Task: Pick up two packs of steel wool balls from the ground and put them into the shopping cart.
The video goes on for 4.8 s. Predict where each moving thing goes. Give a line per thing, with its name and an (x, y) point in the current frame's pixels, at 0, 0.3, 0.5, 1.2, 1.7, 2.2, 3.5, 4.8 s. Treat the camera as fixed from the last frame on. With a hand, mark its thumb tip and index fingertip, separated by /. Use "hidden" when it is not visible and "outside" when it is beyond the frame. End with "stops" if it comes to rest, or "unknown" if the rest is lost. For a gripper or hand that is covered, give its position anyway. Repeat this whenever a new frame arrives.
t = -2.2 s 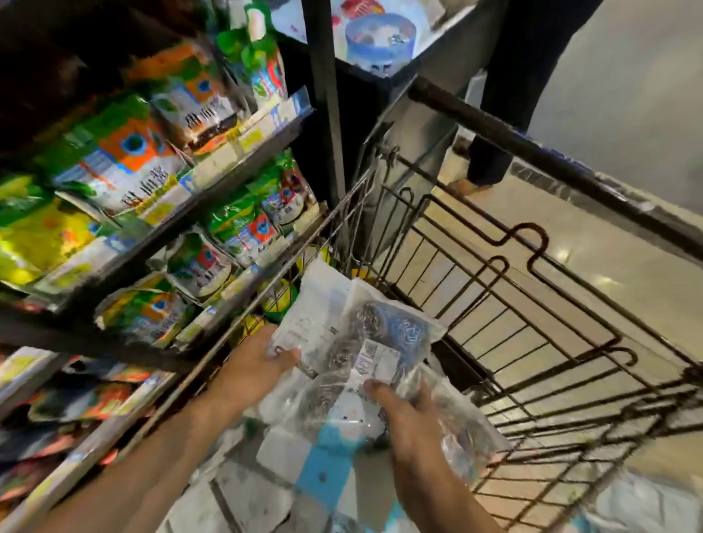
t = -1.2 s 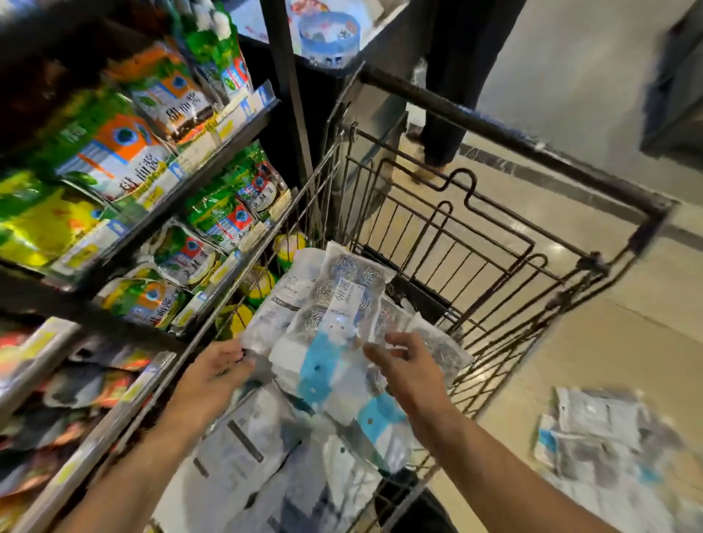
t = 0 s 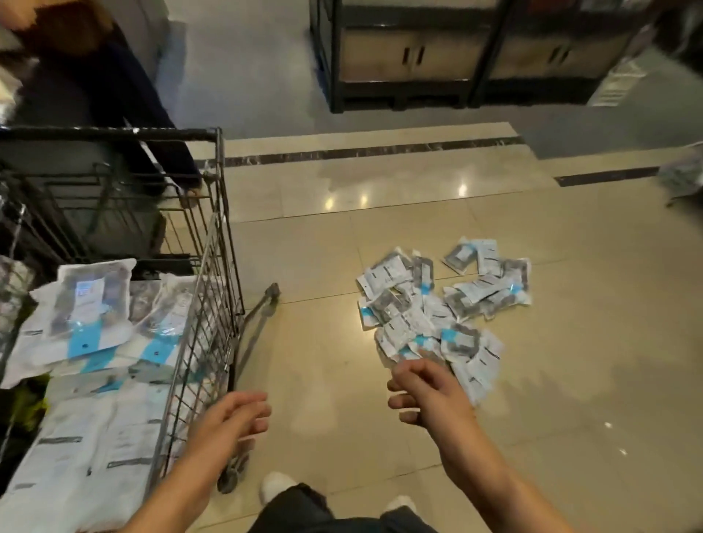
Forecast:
steel wool pack, white back showing: (478, 290) (478, 290) (478, 290) (478, 290) (478, 290) (478, 290) (483, 289) (635, 209)
steel wool pack, clear front with blue stripe: (503, 298) (503, 298) (503, 298) (503, 298) (503, 298) (503, 298) (503, 298) (691, 180)
left hand: (260, 406)/(265, 402) (365, 420)/(369, 417) (414, 393)/(417, 392) (570, 265)/(576, 267) (641, 274)/(640, 275) (659, 247)/(656, 249) (499, 285)/(477, 280) (660, 183)/(634, 190)
right hand: (394, 373)/(393, 375) (530, 411)/(522, 416) (599, 411)/(588, 412) outside outside outside (505, 293)/(507, 306) (684, 174)/(674, 170)

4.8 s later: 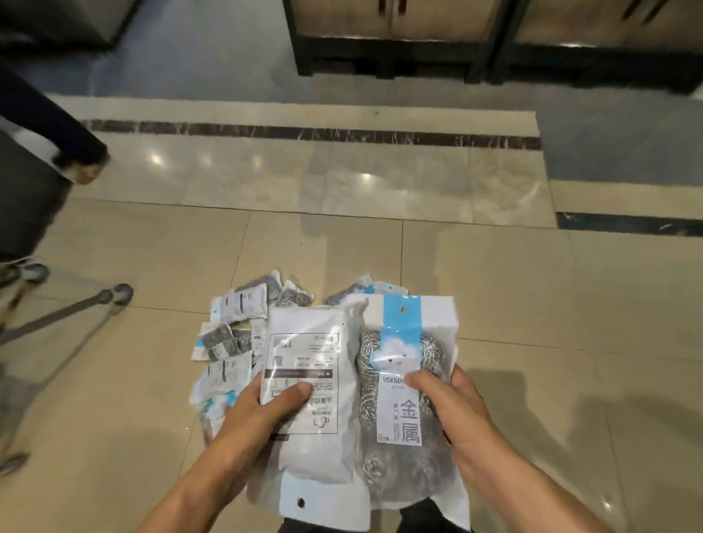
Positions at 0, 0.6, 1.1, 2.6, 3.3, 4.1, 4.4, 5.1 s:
steel wool pack, white back showing: (311, 407) outside outside outside outside outside outside outside
steel wool pack, clear front with blue stripe: (404, 401) (300, 524) outside outside outside outside outside outside
left hand: (310, 394)/(305, 376) outside outside outside outside outside outside outside
right hand: (405, 382)/(404, 362) (281, 502)/(271, 484) outside outside outside outside outside outside

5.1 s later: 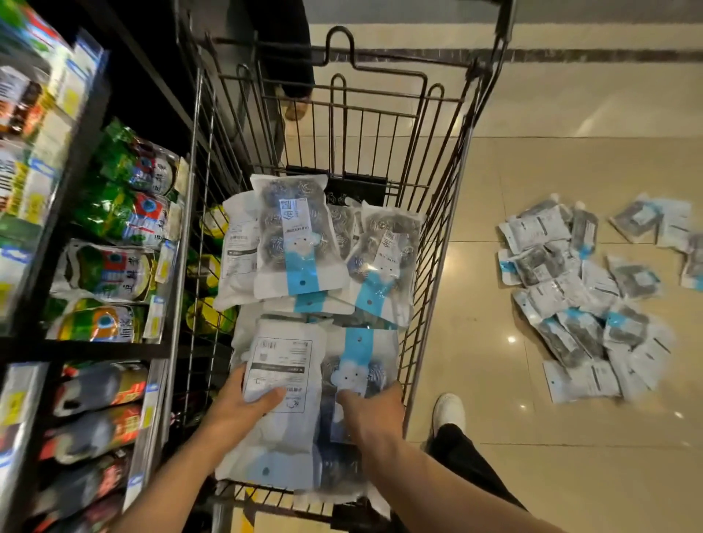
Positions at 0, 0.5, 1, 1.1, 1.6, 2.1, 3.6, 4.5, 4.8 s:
steel wool pack, white back showing: (278, 396) (294, 388) stops
steel wool pack, clear front with blue stripe: (354, 401) (375, 396) stops
steel wool pack, clear front with blue stripe: (625, 327) (625, 327) (625, 327) (625, 327) (625, 327) (625, 327) (627, 329) outside outside
steel wool pack, white back showing: (656, 348) (656, 348) (656, 348) (656, 348) (656, 348) (656, 348) (662, 348) outside outside
left hand: (286, 393)/(275, 367) (298, 386)/(279, 354) (511, 384)/(518, 373) (592, 385)/(598, 373) outside outside (632, 331)/(631, 310) outside outside
right hand: (334, 386)/(378, 378) (386, 396)/(388, 385) outside outside outside outside (658, 351)/(664, 362) outside outside

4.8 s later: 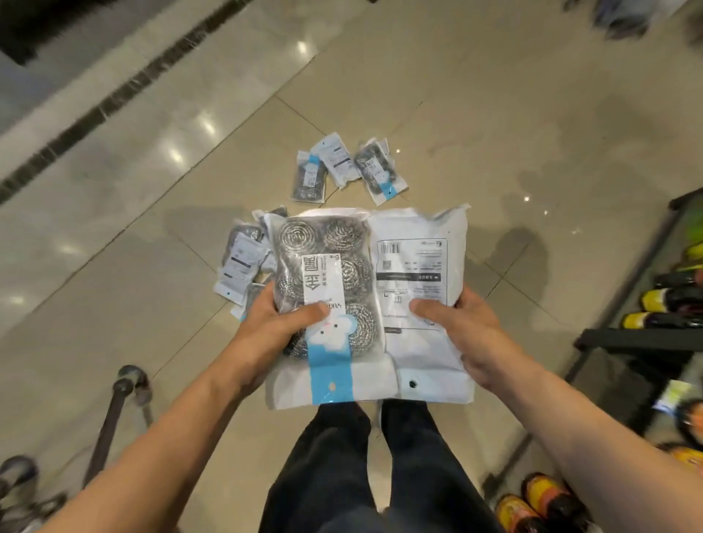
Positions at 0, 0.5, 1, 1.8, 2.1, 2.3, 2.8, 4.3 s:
steel wool pack, clear front with blue stripe: (326, 308) (222, 387) outside hidden hidden hidden hidden outside
steel wool pack, white back showing: (421, 302) (414, 336) (355, 410) outside outside outside outside outside
left hand: (325, 317)/(317, 288) (236, 383)/(216, 309) outside unknown
right hand: (410, 311)/(417, 283) (402, 347)/(405, 300) (344, 424)/(321, 347) outside outside outside outside outside

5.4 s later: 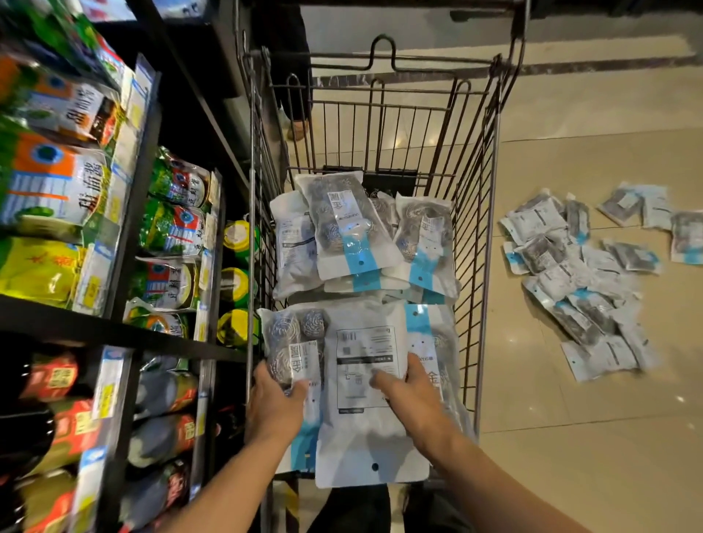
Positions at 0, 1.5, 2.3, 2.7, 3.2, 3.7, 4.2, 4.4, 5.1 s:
steel wool pack, clear front with blue stripe: (294, 379) (272, 373) stops
steel wool pack, white back showing: (366, 390) (383, 372) stops
steel wool pack, clear front with blue stripe: (572, 320) (572, 320) (572, 320) (572, 320) (572, 320) (572, 320) (574, 323) (573, 323) outside
steel wool pack, white back showing: (636, 341) (636, 341) (636, 341) (636, 341) (636, 341) (636, 341) (630, 337) (630, 342) outside
left hand: (303, 378)/(269, 361) (629, 415)/(646, 412) outside outside outside (661, 319)/(638, 314) (587, 321)/(561, 323) (583, 322)/(559, 323) outside
right hand: (368, 380)/(382, 356) outside outside outside outside outside (641, 334)/(644, 335) (638, 339)/(642, 343) outside

